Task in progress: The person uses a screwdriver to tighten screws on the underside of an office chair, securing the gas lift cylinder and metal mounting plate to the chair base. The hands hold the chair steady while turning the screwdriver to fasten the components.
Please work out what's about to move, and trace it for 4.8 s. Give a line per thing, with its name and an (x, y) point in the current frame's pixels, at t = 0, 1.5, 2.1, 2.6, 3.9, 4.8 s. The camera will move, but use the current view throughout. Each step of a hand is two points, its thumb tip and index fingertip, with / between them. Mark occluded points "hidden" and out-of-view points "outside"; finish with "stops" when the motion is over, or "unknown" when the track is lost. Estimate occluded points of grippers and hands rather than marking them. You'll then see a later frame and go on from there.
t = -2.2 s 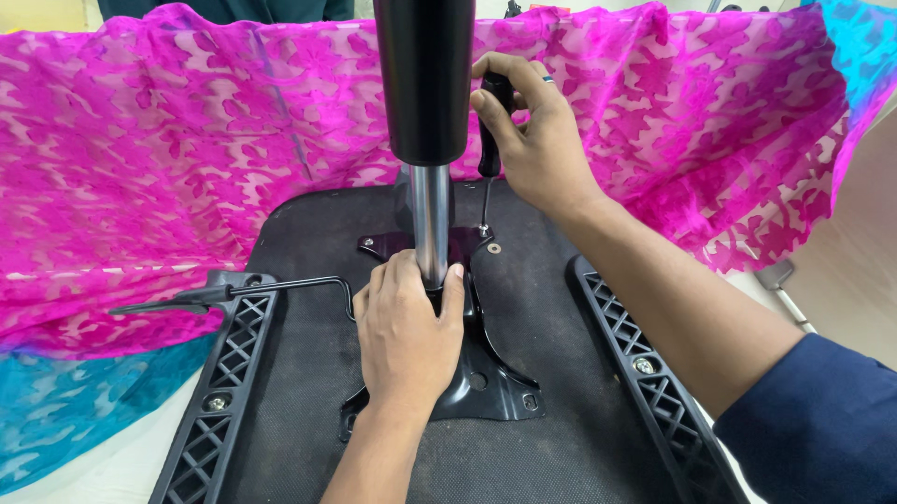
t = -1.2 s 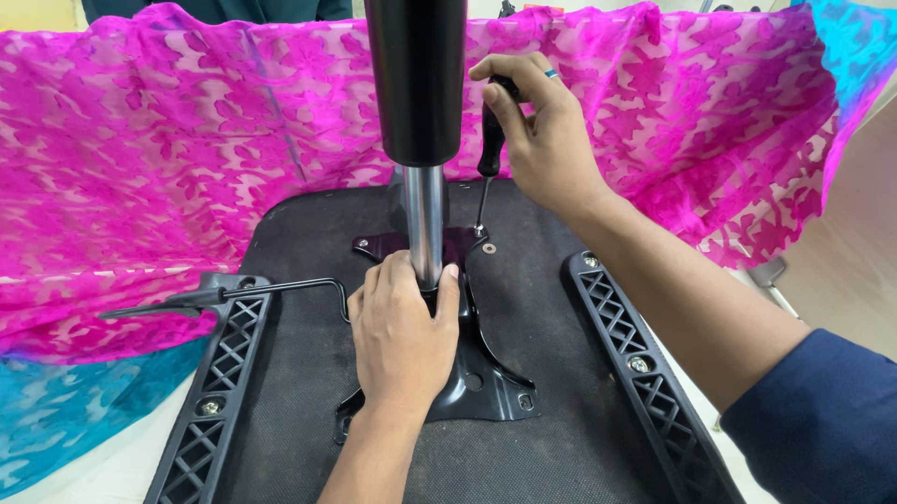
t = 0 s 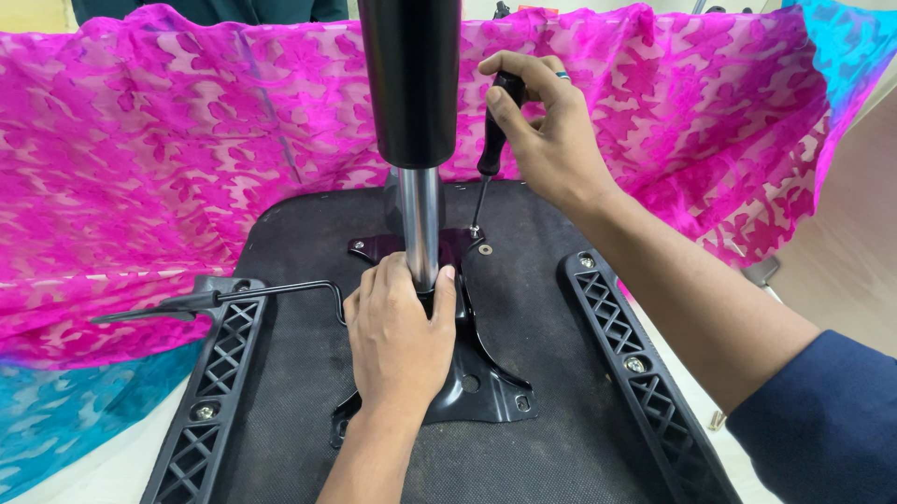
black-handled screwdriver: (492, 147) (481, 149) (486, 146) (480, 149) (489, 147) (475, 153)
right hand: (488, 94)/(481, 67) (467, 93)/(467, 69) (475, 91)/(471, 60) (469, 100)/(463, 71) (475, 89)/(480, 69) (455, 118)/(459, 70)

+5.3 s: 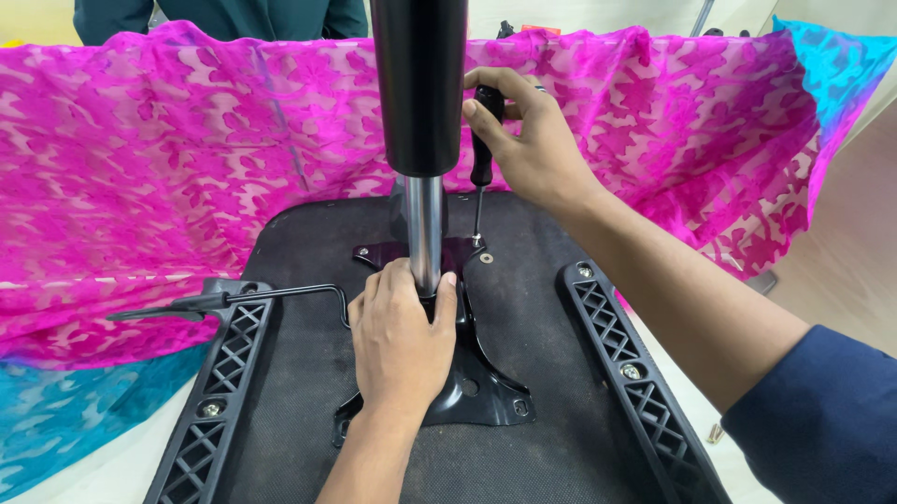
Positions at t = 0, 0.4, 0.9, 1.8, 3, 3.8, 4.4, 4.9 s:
black-handled screwdriver: (482, 158) (480, 157) (488, 158) (489, 158) (493, 160) (487, 157) (503, 154) (489, 154)
right hand: (467, 111)/(466, 83) (470, 110)/(465, 77) (484, 109)/(473, 78) (481, 105)/(470, 73) (486, 105)/(484, 85) (471, 120)/(473, 75) (507, 102)/(506, 79) (482, 109)/(479, 81)

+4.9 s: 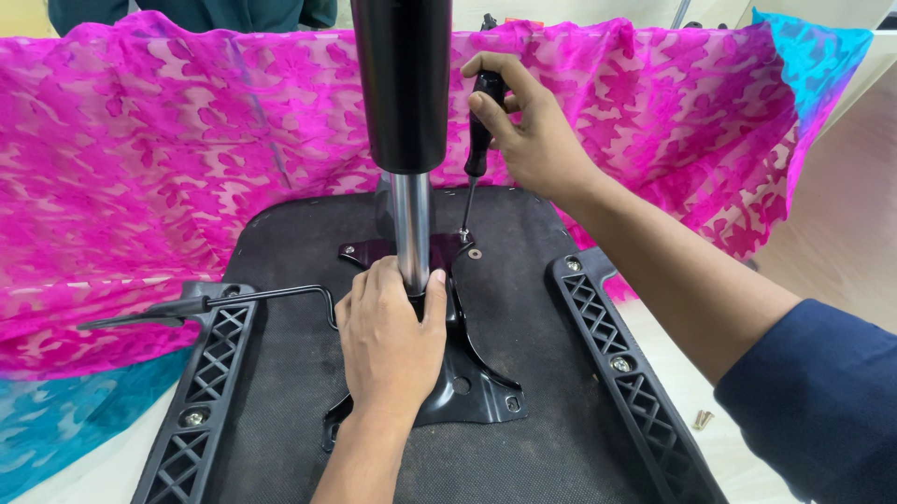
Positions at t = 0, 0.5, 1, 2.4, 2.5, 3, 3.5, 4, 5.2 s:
right hand: (471, 103)/(466, 75) (465, 97)/(456, 75) (463, 93)/(450, 64) (466, 94)/(464, 76) (468, 94)/(462, 64) (487, 109)/(485, 63) (474, 113)/(470, 71) (456, 122)/(448, 63) (481, 110)/(472, 67)

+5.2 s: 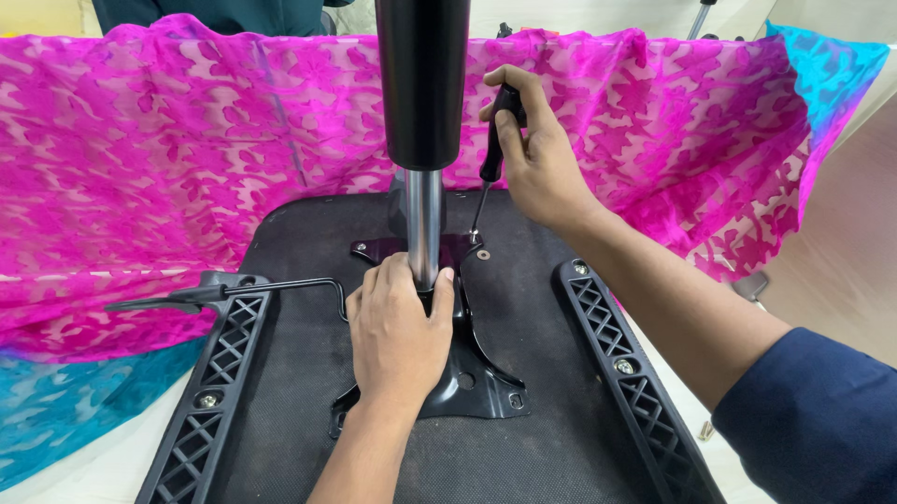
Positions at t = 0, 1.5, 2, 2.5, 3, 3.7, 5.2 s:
right hand: (493, 111)/(486, 70) (474, 117)/(471, 84) (482, 106)/(473, 81) (490, 114)/(479, 86) (478, 114)/(465, 79) (467, 121)/(473, 89) (488, 112)/(497, 84)

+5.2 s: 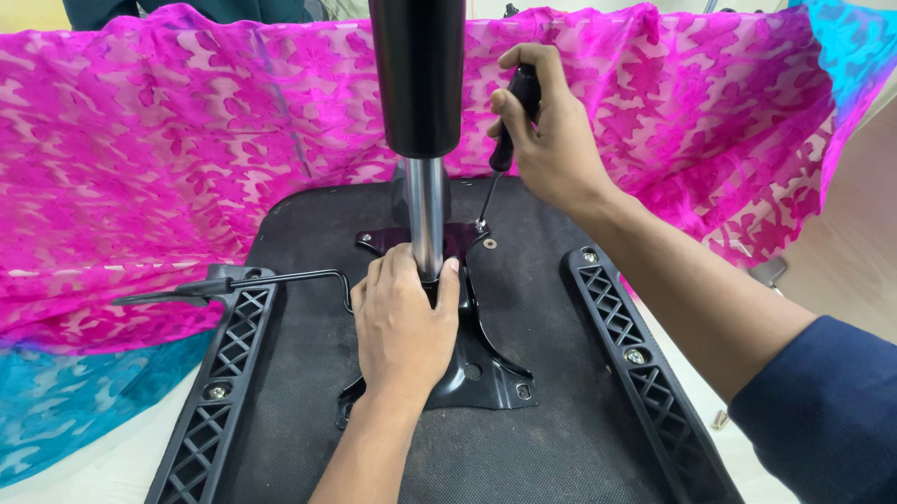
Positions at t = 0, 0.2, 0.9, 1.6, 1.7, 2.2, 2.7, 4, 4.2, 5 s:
black-handled screwdriver: (506, 141) (513, 148) (554, 249) (547, 290) (547, 291) (555, 309) (554, 311) (585, 353) (596, 362) (652, 372)
small silver screw: (481, 225) (480, 250) (480, 250) hidden hidden hidden hidden hidden hidden hidden
left hand: (453, 262)/(423, 261) (454, 262)/(425, 260) (455, 261)/(425, 259) (455, 260)/(426, 260) (453, 261)/(427, 261) (456, 258)/(417, 250) (455, 261)/(412, 252) (452, 265)/(406, 258) (452, 264)/(406, 259) (510, 322)/(422, 298)
right hand: (494, 92)/(503, 63) (502, 88)/(510, 64) (506, 170)/(511, 178) (469, 257)/(493, 254) (476, 256)/(497, 252) (494, 262)/(498, 259) (494, 259)/(494, 255) (533, 278)/(531, 272) (545, 282)/(543, 276) (638, 284)/(642, 280)

